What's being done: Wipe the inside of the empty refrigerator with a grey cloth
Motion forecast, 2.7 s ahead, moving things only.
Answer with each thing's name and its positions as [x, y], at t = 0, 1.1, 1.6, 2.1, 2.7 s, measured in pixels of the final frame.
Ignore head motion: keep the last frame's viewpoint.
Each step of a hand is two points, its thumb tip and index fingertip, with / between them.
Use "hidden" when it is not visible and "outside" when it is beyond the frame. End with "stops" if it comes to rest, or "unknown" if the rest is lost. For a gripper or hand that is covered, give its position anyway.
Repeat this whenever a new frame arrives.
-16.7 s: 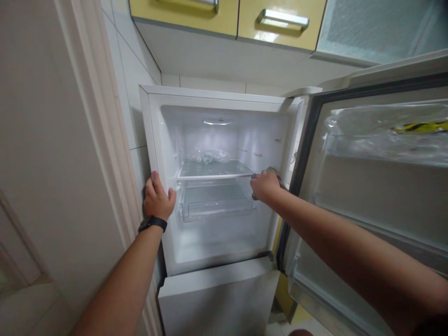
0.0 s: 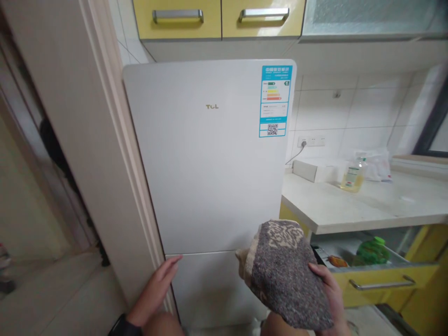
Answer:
grey patterned cloth: [286, 273] [290, 278] [286, 277] [293, 276] [293, 287]
left hand: [177, 265]/[182, 257] [158, 193]/[156, 188] unknown
right hand: [306, 264]/[299, 255] [317, 273]/[309, 251] [311, 277]/[308, 271] [317, 281]/[324, 277] [319, 284]/[330, 283]

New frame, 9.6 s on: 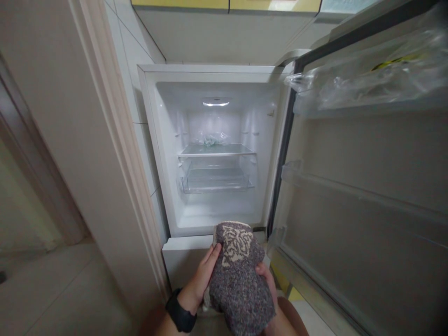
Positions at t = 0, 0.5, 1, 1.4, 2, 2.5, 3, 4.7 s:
grey patterned cloth: [238, 275] [233, 272] [230, 234] [229, 215] [234, 208] [192, 216] [230, 208] [199, 206]
left hand: [221, 244]/[230, 240] [217, 248]/[222, 242] [188, 240]/[190, 233] [183, 233]/[174, 229] [186, 232]/[167, 226] [184, 233]/[167, 226] [183, 234]/[167, 226] [181, 235]/[169, 229]

